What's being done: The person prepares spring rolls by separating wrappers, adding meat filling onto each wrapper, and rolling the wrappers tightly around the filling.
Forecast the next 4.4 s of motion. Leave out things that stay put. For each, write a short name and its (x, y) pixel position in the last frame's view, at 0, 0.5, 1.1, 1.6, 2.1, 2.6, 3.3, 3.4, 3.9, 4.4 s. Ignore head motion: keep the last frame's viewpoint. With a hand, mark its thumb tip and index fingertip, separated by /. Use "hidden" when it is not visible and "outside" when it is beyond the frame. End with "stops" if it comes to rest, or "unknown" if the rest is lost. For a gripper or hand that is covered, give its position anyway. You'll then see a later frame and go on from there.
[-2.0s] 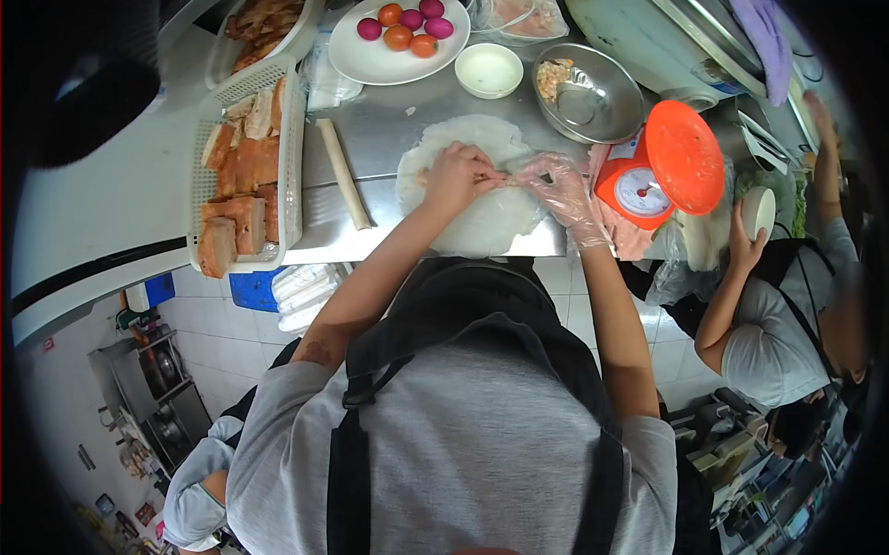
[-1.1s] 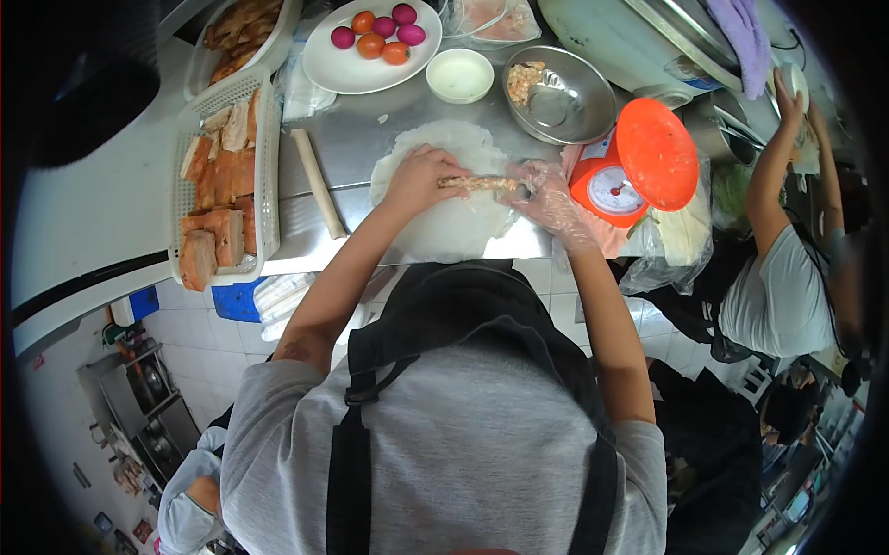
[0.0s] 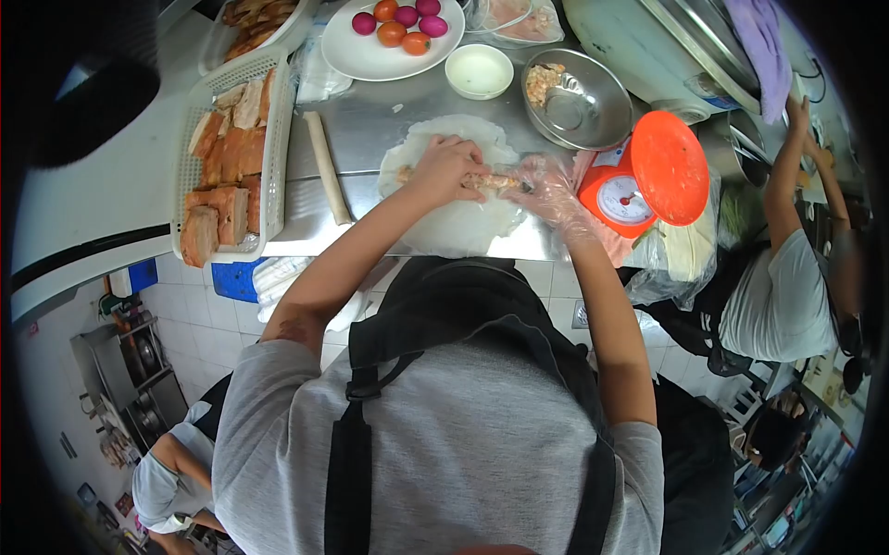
strip of minced meat filling: (465, 179) (456, 180) (447, 180) stops
left hand: (479, 197)/(490, 176) (460, 194)/(469, 175) (437, 188)/(444, 171) (415, 188)/(421, 167) (391, 183)/(391, 174) (382, 183)/(384, 173) (396, 186)/(401, 167) (394, 186)/(398, 168) (393, 189)/(397, 171) (408, 188)/(412, 170)
right hand: (505, 195)/(503, 172) (479, 194)/(477, 172) (449, 194)/(451, 174) (428, 191)/(429, 172) (410, 189)/(410, 168) (391, 189)/(394, 168) (403, 180)/(414, 168) (399, 182)/(409, 167) (406, 189)/(407, 169) (434, 198)/(431, 169)

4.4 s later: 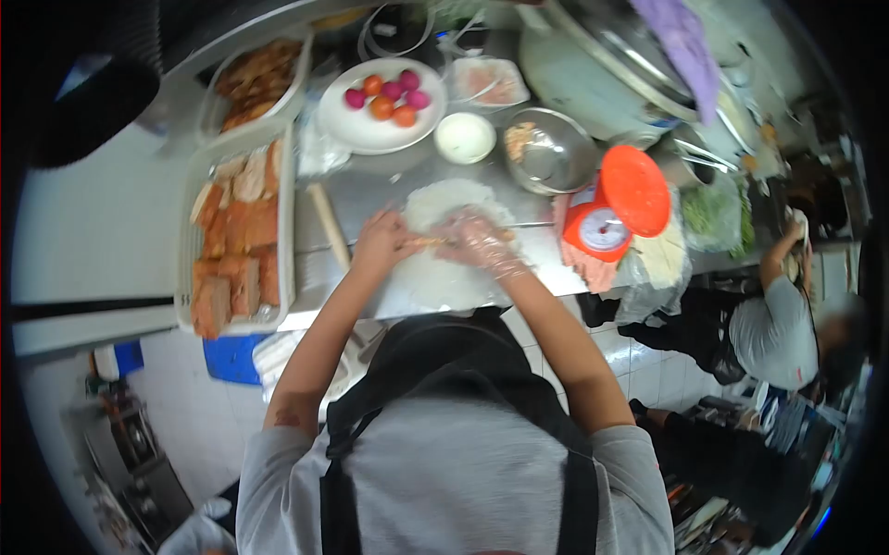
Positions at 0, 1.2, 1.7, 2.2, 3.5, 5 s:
strip of minced meat filling: (447, 240) (445, 242) (463, 241) (465, 240) (453, 239) (463, 237)
left hand: (416, 251)/(418, 234) (401, 255)/(400, 237) (469, 246)/(466, 227) (494, 244)/(494, 231) (425, 250)/(425, 236) (445, 300)/(450, 292)
right hand: (440, 257)/(434, 231) (471, 249)/(468, 236) (491, 247)/(489, 227) (509, 247)/(507, 225) (511, 249)/(511, 217) (508, 255)/(518, 226)

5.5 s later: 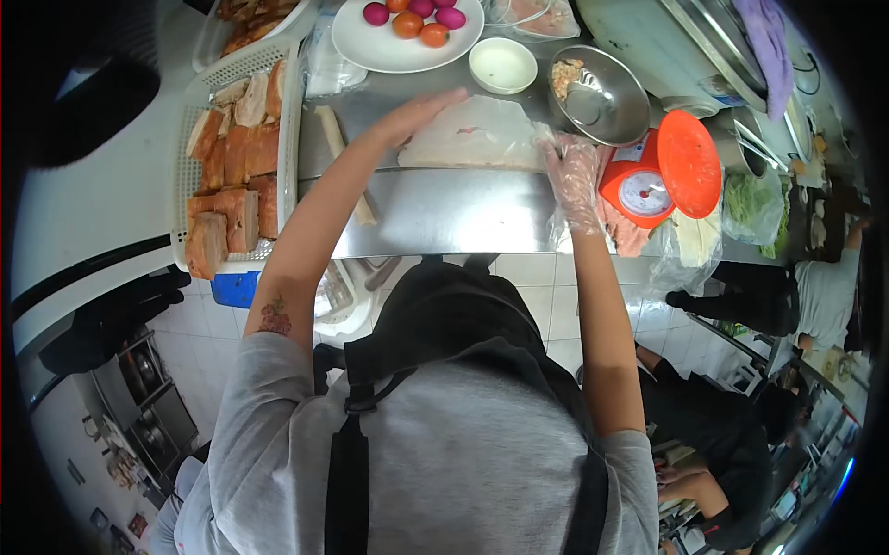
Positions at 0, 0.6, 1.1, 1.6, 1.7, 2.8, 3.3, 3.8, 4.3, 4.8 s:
round white spring roll wrapper: (472, 142) (474, 142) (477, 151) (480, 151) (479, 149) (484, 156) stops
left hand: (468, 107)/(463, 101) (418, 146)/(447, 84) (423, 160)/(449, 94) (450, 144)/(444, 93) (449, 150)/(446, 92) (472, 168)/(470, 94) (471, 169)/(482, 109) (449, 177)/(448, 158) (441, 188)/(437, 170) (457, 171)/(464, 159)
right hand: (540, 143)/(553, 137) (453, 161)/(447, 142) (447, 186)/(440, 160) (423, 191)/(421, 164) (444, 188)/(441, 160) (508, 196)/(509, 170) (528, 203)/(526, 179) (520, 189)/(518, 163) (529, 197)/(533, 182) (521, 182)/(522, 167)

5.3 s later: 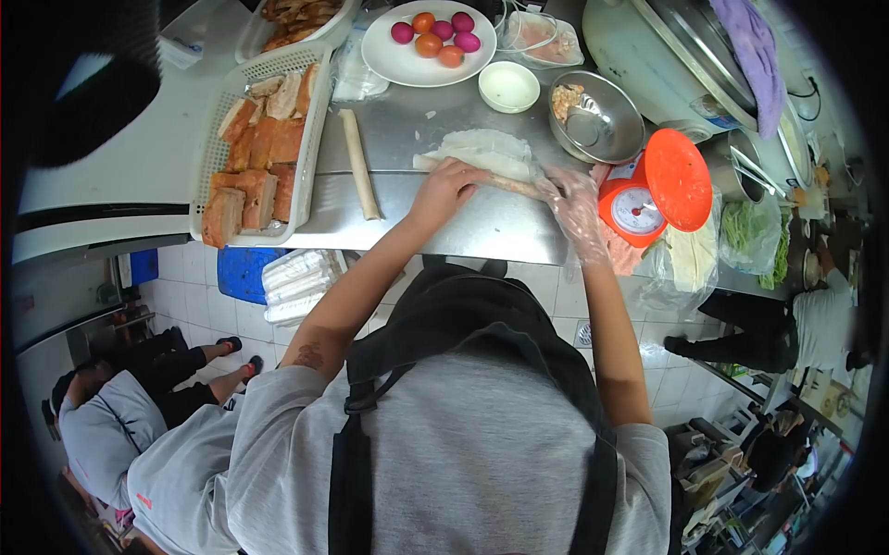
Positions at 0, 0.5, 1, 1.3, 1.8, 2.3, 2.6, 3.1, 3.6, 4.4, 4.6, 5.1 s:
round white spring roll wrapper: (483, 166) (484, 164) (485, 164) (486, 169) (478, 168) (478, 165) (459, 170) (462, 172) (469, 174) (461, 171) stops
left hand: (473, 191)/(488, 175) (478, 187)/(492, 168) (478, 178)/(488, 155) (476, 181)/(485, 159) (471, 183)/(483, 146) (468, 169)/(480, 141) (450, 181)/(461, 154) (449, 182)/(461, 156) (450, 179)/(462, 151) (441, 190)/(457, 167) stops
right hand: (543, 183)/(550, 164) (520, 205)/(528, 174) (518, 186)/(517, 171) (513, 186)/(513, 169) (496, 181)/(494, 167) (486, 177)/(485, 166) (471, 187)/(467, 166) (496, 204)/(497, 180) (508, 217)/(522, 187) (481, 113)/(513, 73) (470, 198)/(471, 146) (500, 208)/(475, 157)

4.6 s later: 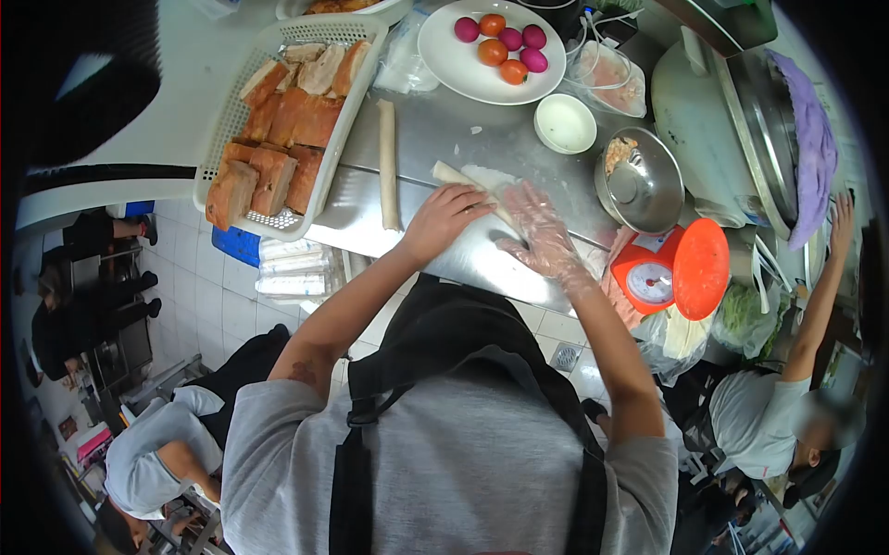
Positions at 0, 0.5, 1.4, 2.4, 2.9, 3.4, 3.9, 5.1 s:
left hand: (471, 219)/(491, 205) (471, 220)/(488, 205) (469, 220)/(487, 206) (469, 220)/(486, 207) (468, 219)/(483, 205) (474, 216)/(490, 199) (478, 216)/(491, 201) (493, 196)/(518, 169)
right hand: (499, 237)/(513, 182) (525, 253)/(514, 193) (536, 266)/(516, 204) (481, 223)/(467, 163) (485, 206)/(473, 144) (540, 274)/(537, 208) (529, 274)/(538, 228) (511, 217)/(515, 198)

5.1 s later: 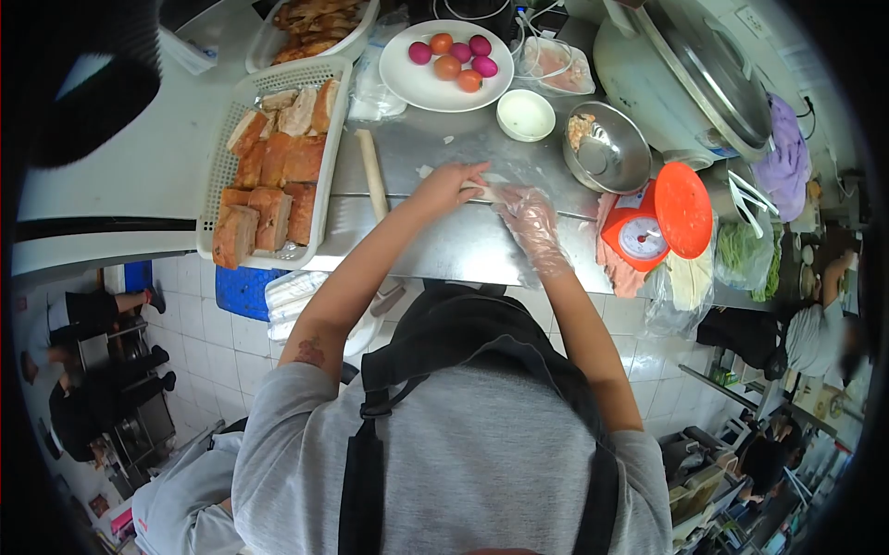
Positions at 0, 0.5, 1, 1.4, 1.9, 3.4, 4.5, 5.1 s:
round white spring roll wrapper: (488, 193) (491, 197) (489, 187) (491, 179) (499, 172) (554, 164) (548, 175) (543, 174)
left hand: (477, 193)/(493, 163) (477, 196)/(492, 168) (480, 189)/(494, 154) (481, 182)/(493, 149) (494, 185)/(503, 153) (571, 171)/(559, 171) (583, 191)/(582, 187) (577, 211)/(580, 196)
right hand: (497, 208)/(496, 190) (527, 232)/(534, 207) (504, 199)/(501, 187) (504, 189)/(500, 174) (529, 198)/(531, 178) (553, 200)/(575, 162) (551, 221)/(571, 177) (549, 229)/(565, 182)

